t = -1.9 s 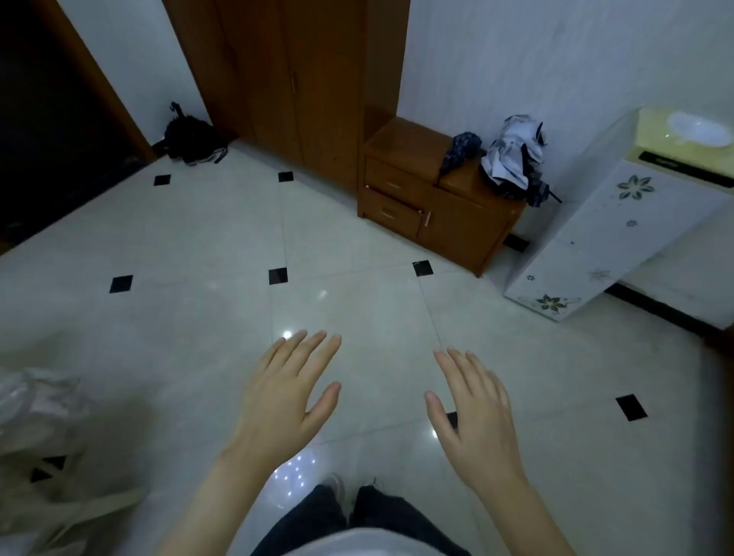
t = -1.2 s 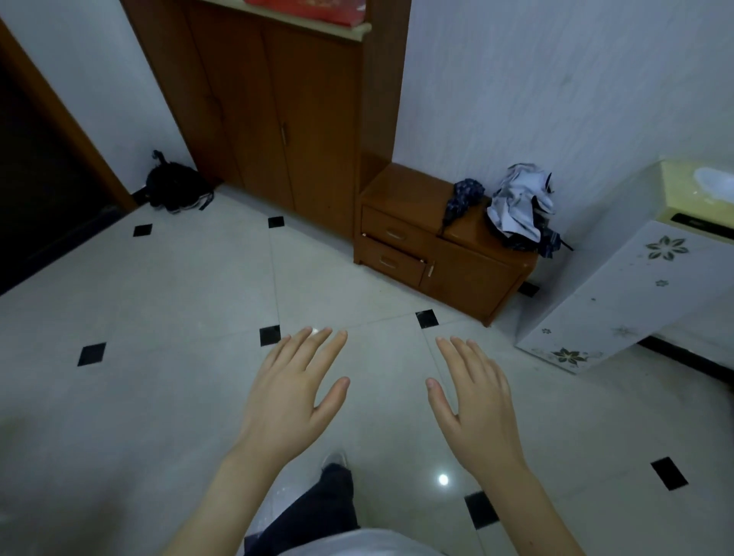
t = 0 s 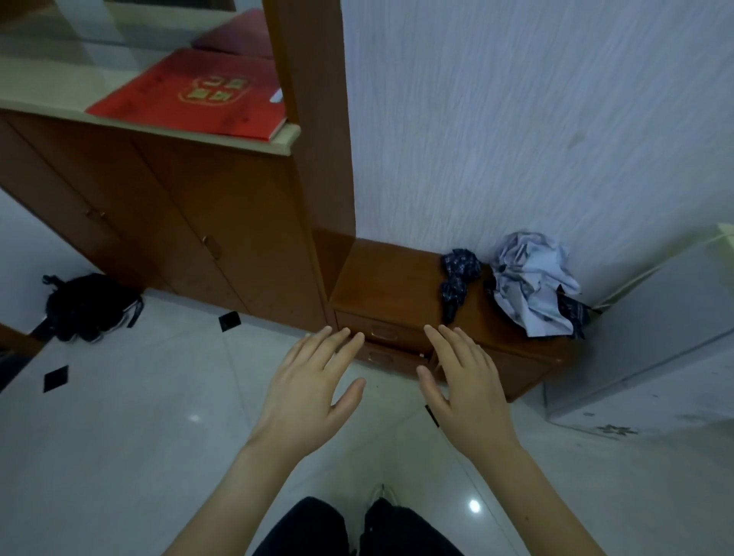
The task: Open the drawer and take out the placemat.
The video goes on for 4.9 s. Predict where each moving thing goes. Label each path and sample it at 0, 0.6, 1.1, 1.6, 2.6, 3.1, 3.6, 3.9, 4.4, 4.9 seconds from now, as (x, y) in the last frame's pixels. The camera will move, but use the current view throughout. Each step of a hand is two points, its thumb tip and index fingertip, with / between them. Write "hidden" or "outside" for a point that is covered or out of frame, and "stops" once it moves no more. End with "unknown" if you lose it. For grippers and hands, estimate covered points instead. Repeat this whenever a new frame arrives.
wooden drawer with brass handle: (385, 334) (385, 334) (385, 334) (378, 332) (382, 346) (380, 358) (379, 368) (379, 368) (373, 368) (373, 368)
left hand: (359, 377)/(357, 339) (355, 296)/(368, 276) (364, 313)/(369, 301) (373, 319)/(376, 299) (374, 315)/(378, 299) (374, 314)/(378, 299) (374, 314)/(377, 298) (373, 315)/(377, 298) (371, 337)/(375, 330) (364, 373)/(369, 369)
right hand: (424, 366)/(429, 330) (384, 292)/(399, 276) (375, 329)/(380, 320) (371, 340)/(374, 331) (365, 363)/(369, 370) (362, 382)/(364, 388) (358, 395)/(361, 401) (360, 399)/(361, 404) (373, 362)/(372, 360) (369, 378)/(366, 369)

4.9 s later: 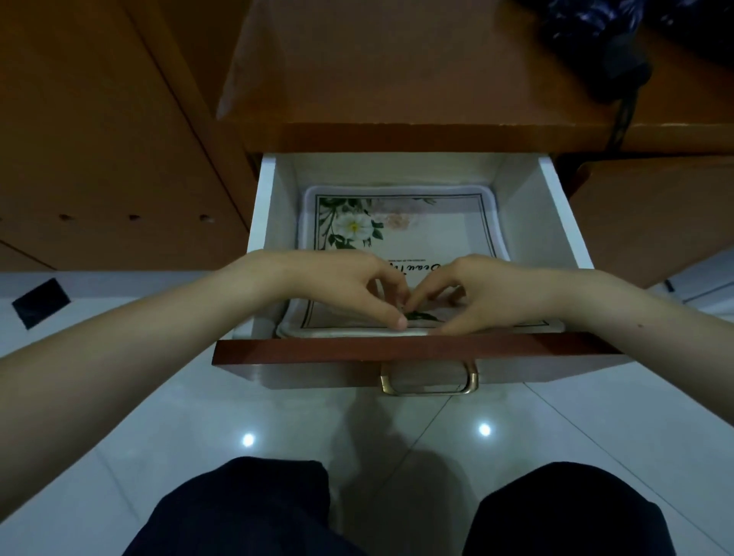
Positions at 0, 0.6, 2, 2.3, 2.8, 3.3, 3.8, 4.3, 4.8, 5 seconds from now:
white rose-print placemats: (407, 258) (402, 253) (406, 258) (408, 243) (407, 251) (400, 250) (396, 261) (553, 229) hidden hidden
left hand: (409, 321)/(412, 308) (389, 336)/(412, 304) (390, 249)/(398, 263) (281, 112)/(296, 124) (332, 228)/(330, 198) (298, 219)/(310, 158) (269, 238)/(290, 158) (348, 168)/outside unknown
right hand: (423, 332)/(400, 309) (418, 275)/(444, 299) (407, 309)/(386, 294) (424, 294)/(396, 249) (414, 288)/(396, 246) (466, 238)/(450, 240) (512, 265)/(479, 216) outside unknown

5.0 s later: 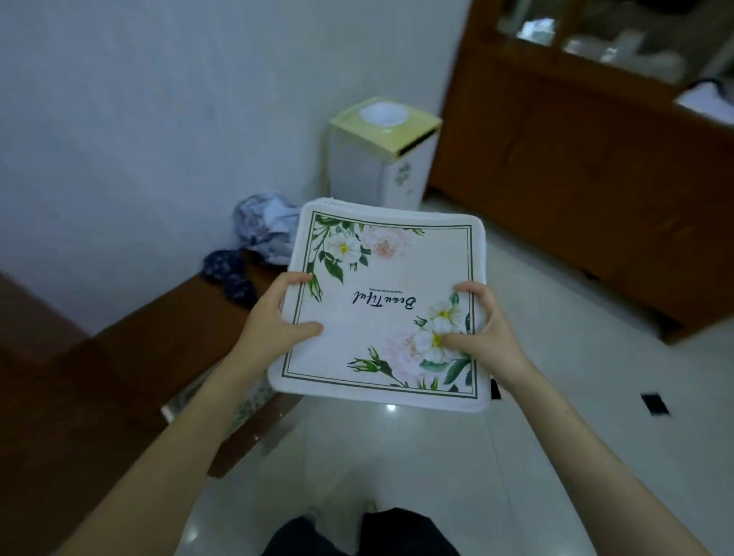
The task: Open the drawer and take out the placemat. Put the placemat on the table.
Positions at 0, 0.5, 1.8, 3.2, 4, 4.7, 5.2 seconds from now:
white rose-print placemats: (384, 303) (532, 443) outside hidden hidden hidden hidden
left hand: (319, 328)/(312, 283) (452, 402)/(485, 363) outside unknown
right hand: (445, 342)/(455, 296) outside/(640, 525) unknown

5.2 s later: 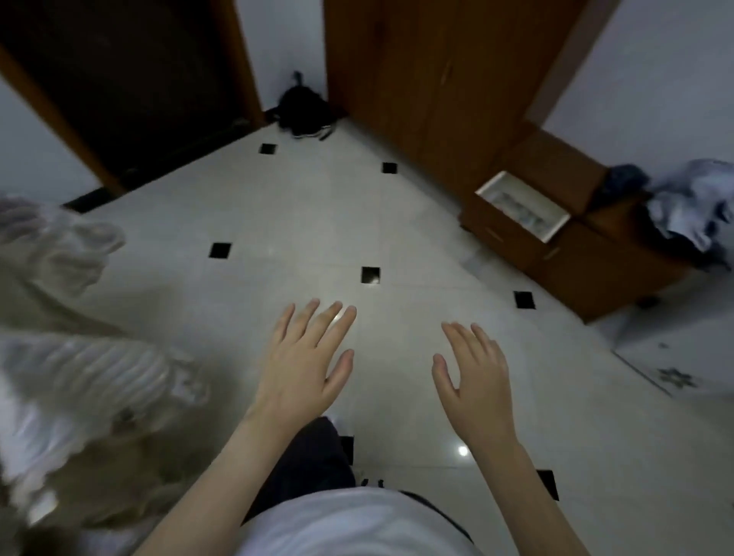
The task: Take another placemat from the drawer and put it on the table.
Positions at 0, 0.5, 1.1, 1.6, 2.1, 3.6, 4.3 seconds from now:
left hand: (347, 349)/(348, 313) (490, 191)/(492, 178) (588, 116)/(587, 109) (587, 129)/(586, 123) (526, 185)/(527, 181) (501, 214)/(501, 215) (512, 191)/(509, 192)
right hand: (441, 355)/(444, 327) (545, 228)/(553, 220) (631, 149)/(636, 144) (619, 141)/(622, 137) (542, 193)/(545, 189) (506, 227)/(506, 224) (525, 224)/(524, 209)

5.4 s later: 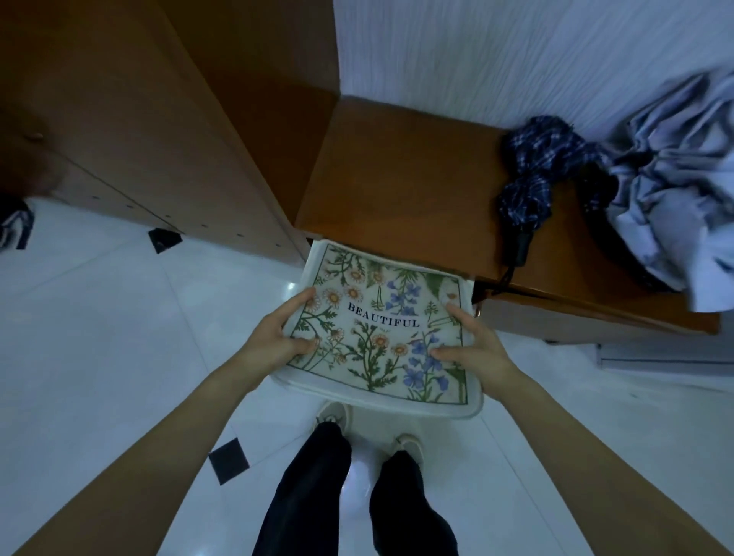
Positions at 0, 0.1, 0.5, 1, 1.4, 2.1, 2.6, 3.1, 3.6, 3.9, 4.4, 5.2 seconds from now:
daisy and blue wildflower placemat: (384, 323) (388, 327) (392, 378) hidden hidden hidden hidden hidden hidden hidden hidden hidden
left hand: (317, 345)/(317, 289) (318, 357)/(314, 298) outside/(165, 405) unknown
right hand: (428, 355)/(442, 308) (440, 361)/(456, 308) (569, 459)/(597, 282) unknown

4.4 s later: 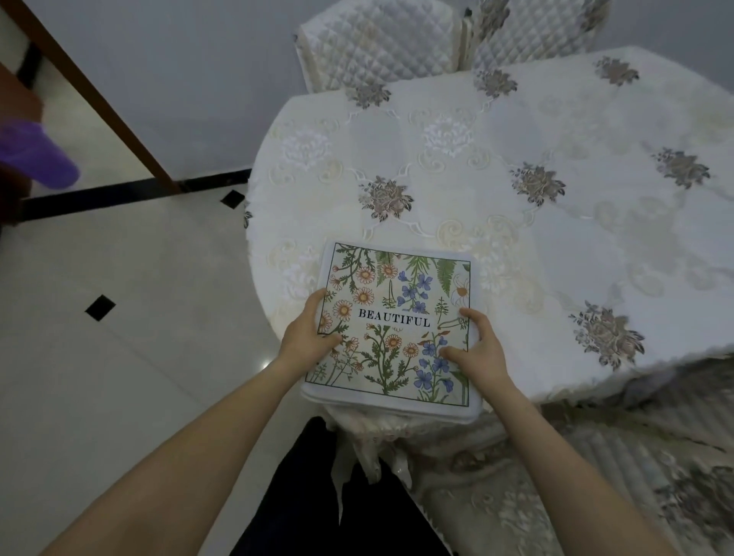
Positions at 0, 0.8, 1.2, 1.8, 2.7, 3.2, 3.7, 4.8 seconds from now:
daisy and blue wildflower placemat: (393, 324) (394, 325) (395, 326) (395, 326) outside outside outside outside
left hand: (342, 334)/(325, 289) (343, 347)/(315, 317) (342, 345)/(319, 313) (335, 338)/(323, 294) (510, 455)/(567, 413) outside outside outside
right hand: (441, 355)/(458, 317) (447, 353)/(459, 345) (451, 354)/(476, 330) (463, 361)/(472, 321) outside unknown

